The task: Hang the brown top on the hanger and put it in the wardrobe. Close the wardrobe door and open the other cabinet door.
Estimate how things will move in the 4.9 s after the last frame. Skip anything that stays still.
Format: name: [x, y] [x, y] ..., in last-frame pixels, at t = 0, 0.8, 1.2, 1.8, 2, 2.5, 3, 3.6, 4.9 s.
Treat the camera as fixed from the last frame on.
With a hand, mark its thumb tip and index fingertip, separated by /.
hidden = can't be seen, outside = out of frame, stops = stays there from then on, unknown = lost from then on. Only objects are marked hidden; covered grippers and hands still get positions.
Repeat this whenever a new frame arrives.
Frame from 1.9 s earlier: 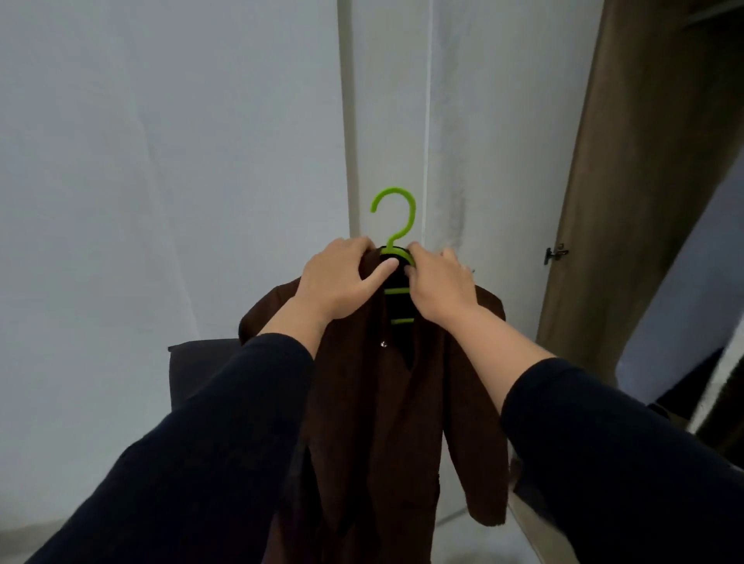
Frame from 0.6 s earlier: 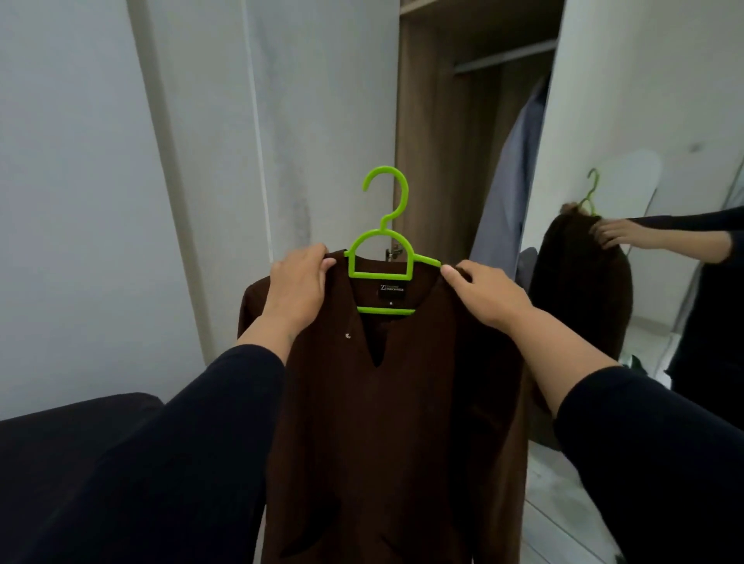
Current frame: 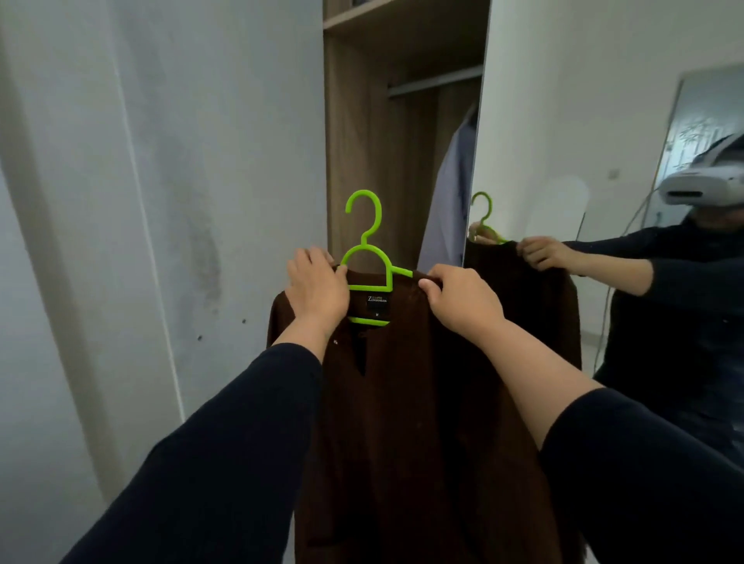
brown top on green hanger: [384, 424] [366, 261] [407, 216] [441, 209] [435, 215] [408, 226] [399, 217] [399, 217] hidden
blue-grey shirt on hanger: [449, 203] [435, 263] [460, 227] [469, 218] [466, 226] [440, 253] [445, 241] [445, 241] hidden
white left-hinged wardrobe door: [232, 221] [232, 221] [232, 221] [232, 221] [232, 221] [232, 221] [232, 221] [223, 206] [340, 221]
left hand: [340, 261]/[331, 263] [394, 170]/[396, 172] [420, 123]/[421, 122] [446, 109]/[451, 111] [448, 114]/[451, 120] [418, 159]/[421, 142] [312, 218]/[321, 199] [172, 228]/[161, 226] [417, 291]/[421, 241]
right hand: [424, 273]/[425, 279] [436, 149]/[446, 123] [460, 132]/[466, 129] [464, 137]/[471, 125] [464, 140]/[472, 124] [445, 175]/[450, 159] [387, 242]/[384, 220] [205, 303]/[213, 272] [444, 309]/[456, 270]

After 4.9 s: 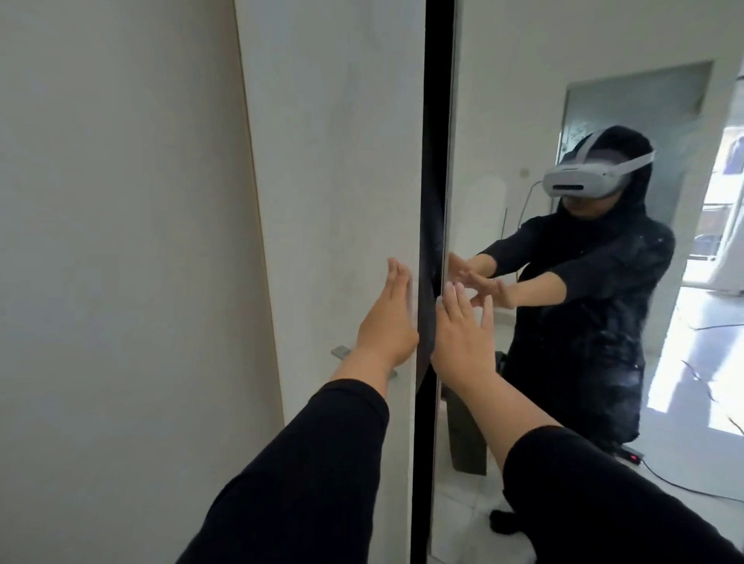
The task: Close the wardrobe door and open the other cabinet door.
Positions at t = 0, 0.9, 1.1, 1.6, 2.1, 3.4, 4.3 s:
white left-hinged wardrobe door: [343, 256] outside stops
left hand: [402, 316]/[401, 258] [491, 313]/[471, 271] [649, 360]/[656, 325] outside outside unknown
right hand: [434, 332]/[441, 286] [566, 380]/[556, 344] outside/[732, 423] outside outside unknown

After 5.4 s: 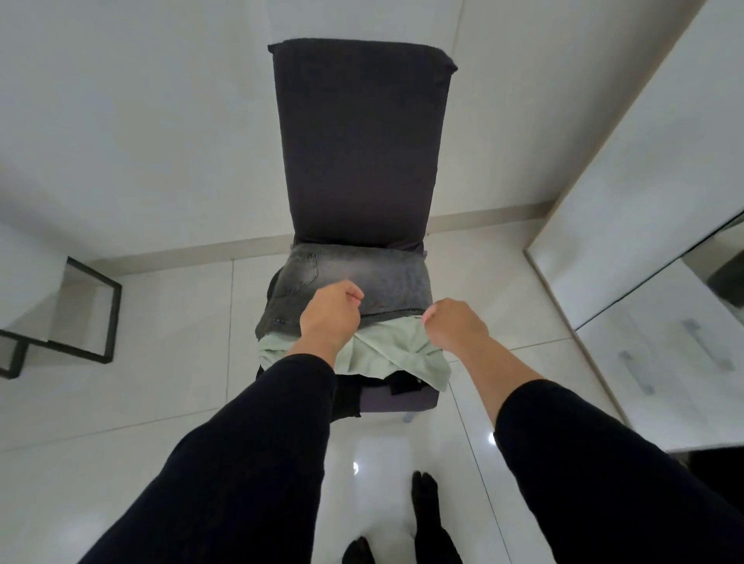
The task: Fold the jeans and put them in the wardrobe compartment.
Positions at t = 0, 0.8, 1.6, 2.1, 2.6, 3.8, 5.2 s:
dark grey jeans: [349, 279] [351, 287] [353, 287] [352, 289] [354, 284] [369, 287] [330, 287]
left hand: [344, 299]/[365, 297] [388, 308]/[389, 303] [379, 303]/[382, 302] [382, 317]/[394, 296] [385, 308]/[390, 298] [384, 314]/[392, 293] [319, 336]/[307, 316]
right hand: [440, 318]/[423, 324] [426, 309]/[424, 316] [426, 308]/[428, 311] [437, 318]/[436, 315] [443, 300]/[441, 298] [453, 288]/[453, 283] [282, 307]/[274, 298]

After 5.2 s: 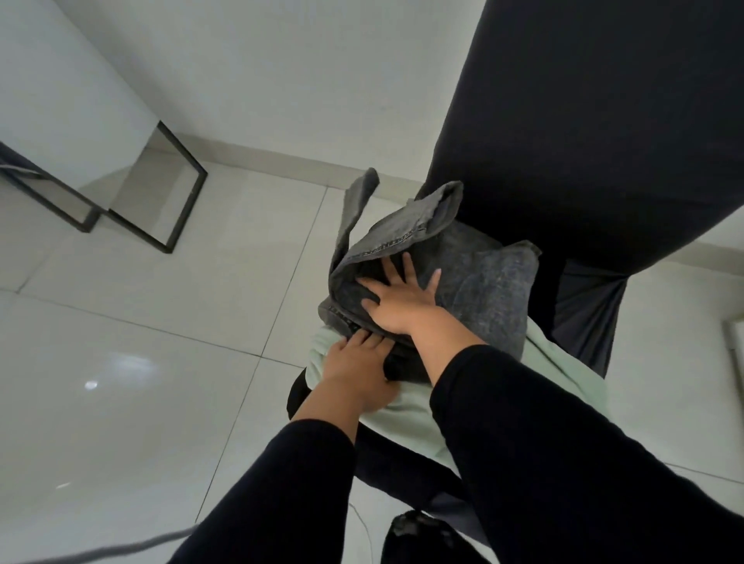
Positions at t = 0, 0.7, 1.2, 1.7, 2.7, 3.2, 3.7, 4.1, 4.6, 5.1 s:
dark grey jeans: [442, 285] [433, 282] [424, 291] [435, 278] [465, 283] [474, 229] [631, 197] [643, 405] [554, 370] [443, 335]
left hand: [404, 371]/[396, 325] [401, 376]/[393, 328] [401, 305]/[390, 332] [422, 279]/[402, 274] [394, 347]/[403, 274] [362, 286]/[393, 248] [471, 297]/[521, 223] [607, 507]/[634, 431] [533, 385]/[514, 339] [376, 322]/[337, 320]
right hand: [365, 297]/[359, 276] [358, 306]/[348, 274] [460, 271]/[457, 242] [511, 225]/[517, 223] [555, 274]/[565, 273] [551, 181]/[557, 161] outside outside [622, 289]/[595, 277] [431, 336]/[468, 303]

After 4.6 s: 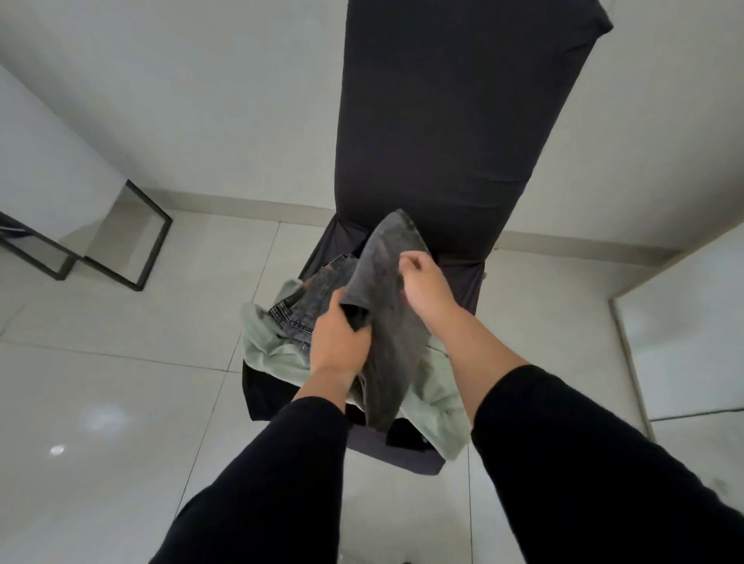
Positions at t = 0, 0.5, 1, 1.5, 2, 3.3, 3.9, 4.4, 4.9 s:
dark grey jeans: [378, 308] [334, 304] [341, 304] [376, 302] outside hidden outside hidden outside
left hand: [366, 318]/[355, 294] [295, 308]/[269, 312] [306, 289]/[285, 299] [334, 266]/[308, 281] [698, 380]/[589, 357] unknown
right hand: [402, 256]/[396, 253] [332, 313]/[359, 288] [369, 339]/[406, 344] [439, 329]/[442, 355] outside unknown

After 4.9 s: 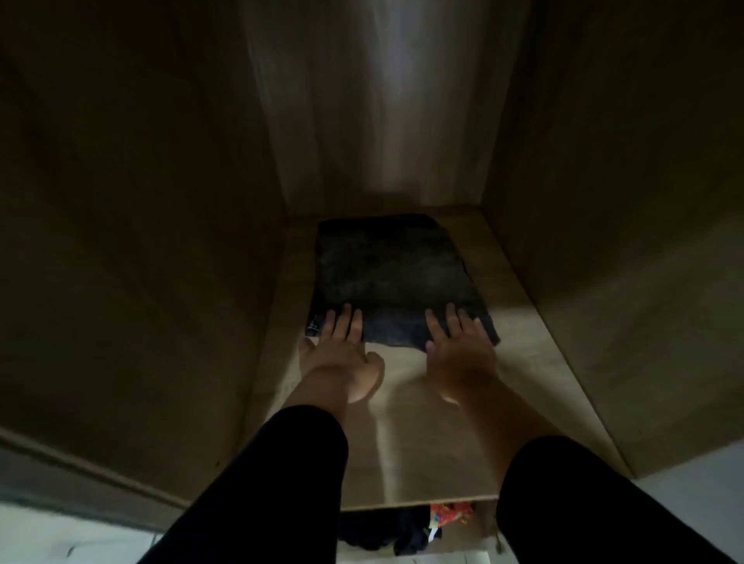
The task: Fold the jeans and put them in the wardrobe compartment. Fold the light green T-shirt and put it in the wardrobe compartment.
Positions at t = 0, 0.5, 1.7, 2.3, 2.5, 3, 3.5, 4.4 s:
dark grey jeans: [393, 279] [385, 244] hidden hidden hidden hidden hidden hidden
left hand: [373, 347]/[355, 306] [365, 307]/[359, 269] unknown
right hand: [427, 336]/[431, 301] [428, 300]/[423, 266] unknown

